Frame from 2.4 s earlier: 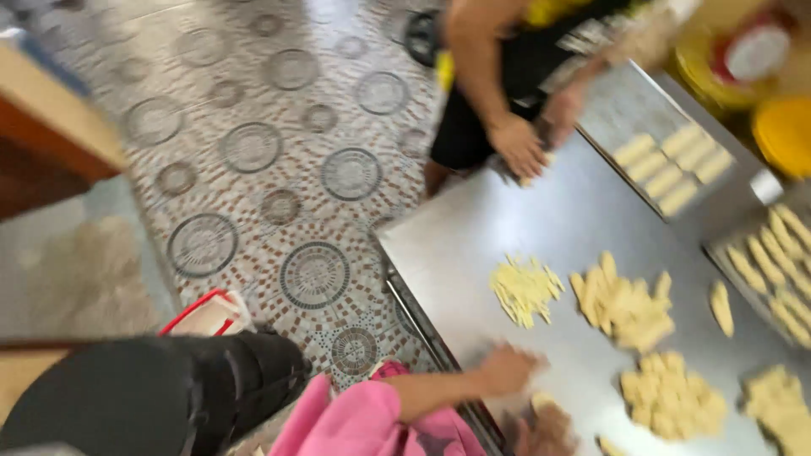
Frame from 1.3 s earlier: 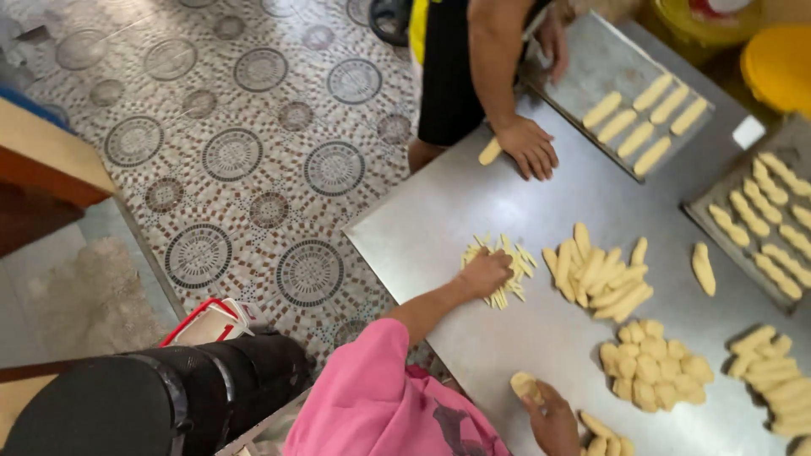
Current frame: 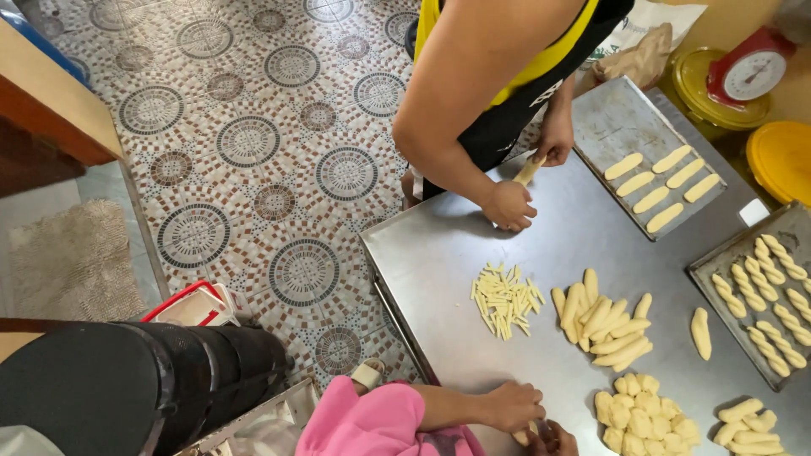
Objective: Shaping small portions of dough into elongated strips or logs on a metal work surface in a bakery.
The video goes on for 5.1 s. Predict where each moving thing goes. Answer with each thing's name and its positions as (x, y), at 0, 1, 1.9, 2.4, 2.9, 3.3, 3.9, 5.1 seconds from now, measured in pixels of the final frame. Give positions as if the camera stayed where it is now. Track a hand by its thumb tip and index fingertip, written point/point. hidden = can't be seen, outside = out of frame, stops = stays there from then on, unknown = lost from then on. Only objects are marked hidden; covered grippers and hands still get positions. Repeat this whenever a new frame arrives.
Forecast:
dough piece shaped into a log: (526, 434) (511, 420) (511, 431) (505, 432) (513, 423) (519, 416) (519, 445) hidden
dough ball shaped into a log: hidden hidden hidden hidden hidden hidden (686, 426) (519, 412)
left hand: (530, 431)/(539, 420) (508, 406)/(514, 403) (513, 423)/(520, 415) (496, 430)/(514, 421) (458, 384)/(476, 378) (515, 447)/(528, 400) (519, 451)/(525, 440) (482, 326)/(484, 325)
right hand: (532, 429)/(544, 425) (527, 430)/(530, 427) (515, 433)/(521, 428) (503, 438)/(520, 424) (527, 358)/(571, 360) (485, 431)/(533, 411) (654, 433)/(683, 426) (487, 417)/(528, 409)

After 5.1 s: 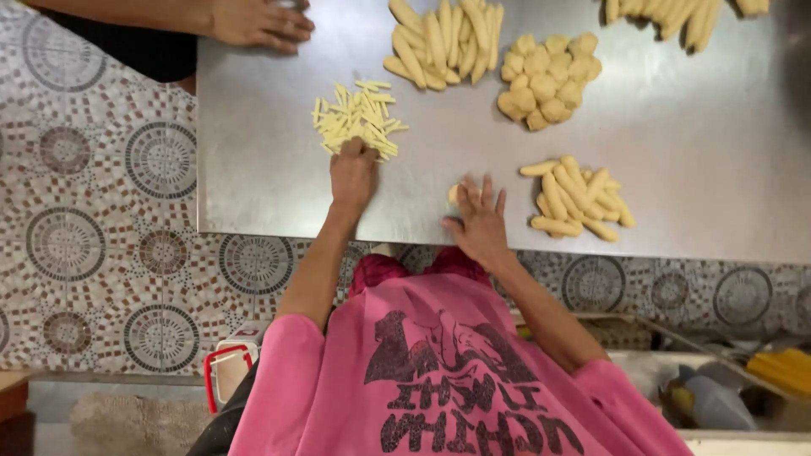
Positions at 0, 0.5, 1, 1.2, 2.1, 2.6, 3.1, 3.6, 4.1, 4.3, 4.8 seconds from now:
dough ball shaped into a log: (457, 194) (469, 184) (476, 172) (476, 172) (470, 201) (463, 215) (446, 192) (455, 172) (463, 184) (467, 185) (462, 172)
dough ball shaped into a log: (583, 46) (583, 46) (583, 46) (583, 46) (583, 46) (583, 46) (583, 46) (583, 46) (583, 46) (583, 46) (564, 45)
thin cheese strip: hidden (379, 140) (426, 139) (424, 140) hidden hidden hidden hidden hidden hidden hidden
left hand: (375, 162)/(375, 160) (384, 150)/(382, 150) (426, 145)/(422, 141) (423, 146)/(424, 140) (461, 202)/(464, 188) (455, 210)/(454, 193) (408, 231)/(404, 206) (404, 245)/(404, 229) (474, 202)/(453, 161) (476, 209)/(454, 168) (466, 159)/(467, 160)
right hand: (444, 222)/(462, 183) (466, 219)/(474, 190) (509, 170)/(508, 151) (498, 171)/(496, 154) (465, 204)/(470, 197) (463, 210)/(468, 198) (422, 200)/(447, 159) (422, 191)/(435, 140) (458, 212)/(469, 161) (467, 222)/(479, 165) (568, 51)/(573, 24)

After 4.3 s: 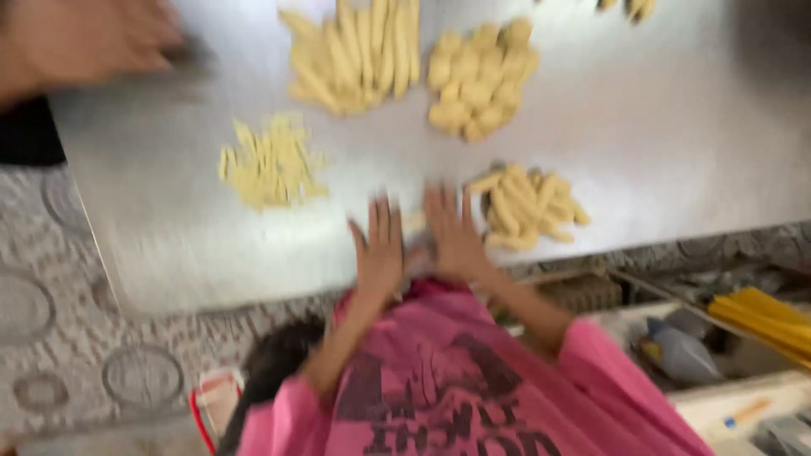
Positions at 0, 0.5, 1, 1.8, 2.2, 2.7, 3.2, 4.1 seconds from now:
dough ball shaped into a log: (516, 33) (504, 34) (470, 171) (403, 236) (409, 218) (407, 232) (399, 233) (392, 182)
left hand: (427, 247)/(397, 205) (409, 196)/(412, 191) (301, 111)/(295, 94) (296, 123)/(290, 125) (401, 216)/(397, 214) (399, 228)/(398, 212) (397, 252)/(395, 230) (324, 293)/(324, 276)
right hand: (421, 257)/(424, 197) (510, 42)/(513, 8) (464, 178)/(471, 150) (410, 258)/(423, 227) (416, 220)/(417, 196) (405, 231)/(408, 215) (412, 255)/(410, 232) (345, 159)/(379, 106)

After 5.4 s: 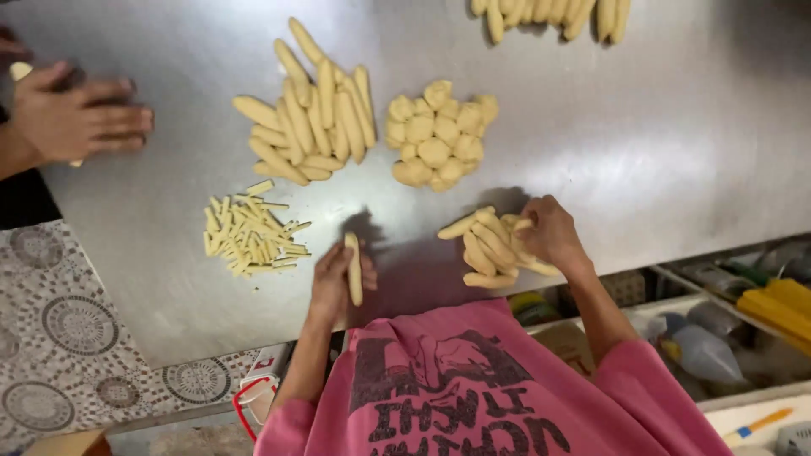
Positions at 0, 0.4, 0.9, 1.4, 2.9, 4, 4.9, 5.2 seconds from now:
short dough log: (526, 228) (525, 244) (564, 365) (627, 234) (618, 220) hidden hidden hidden
short dough log: hidden hidden hidden (511, 276) (416, 282) hidden hidden hidden
short dough log: hidden hidden hidden hidden hidden (474, 251) (440, 294) (424, 278)
short dough log: hidden hidden hidden hidden hidden hidden (545, 241) (619, 245)
left hand: (351, 247)/(362, 242) (325, 205)/(300, 170) (426, 346)/(433, 325) (508, 297)/(518, 281) (419, 285)/(409, 273) (476, 259)/(474, 243) (446, 296)/(442, 284) (449, 287)/(422, 272)
right hand: (519, 238)/(524, 219) (513, 251)/(517, 242) (566, 365)/(581, 368) (613, 255)/(638, 236) (611, 227)/(621, 212) (486, 236)/(476, 224) (544, 254)/(553, 242) (611, 255)/(617, 246)

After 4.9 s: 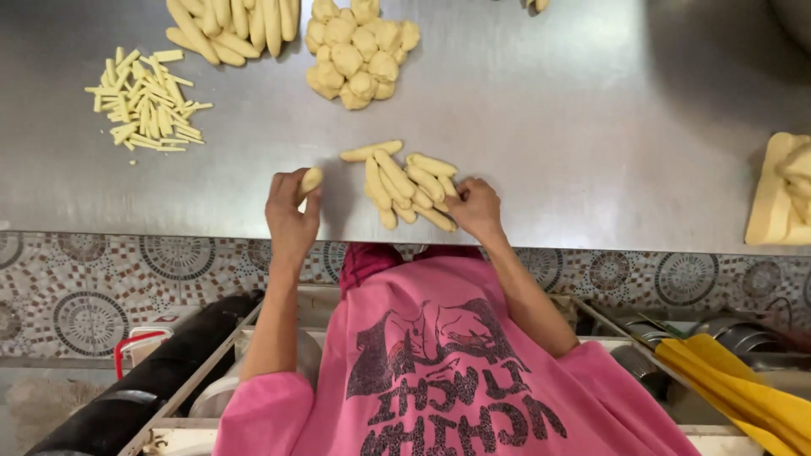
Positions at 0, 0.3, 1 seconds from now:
short dough log: (449, 189) (514, 201) (513, 196)
left hand: (317, 188)/(313, 170) (333, 199)/(308, 173) (351, 215)/(329, 178)
right hand: (443, 201)/(457, 194) (506, 212)/(511, 200) (485, 211)/(506, 176)

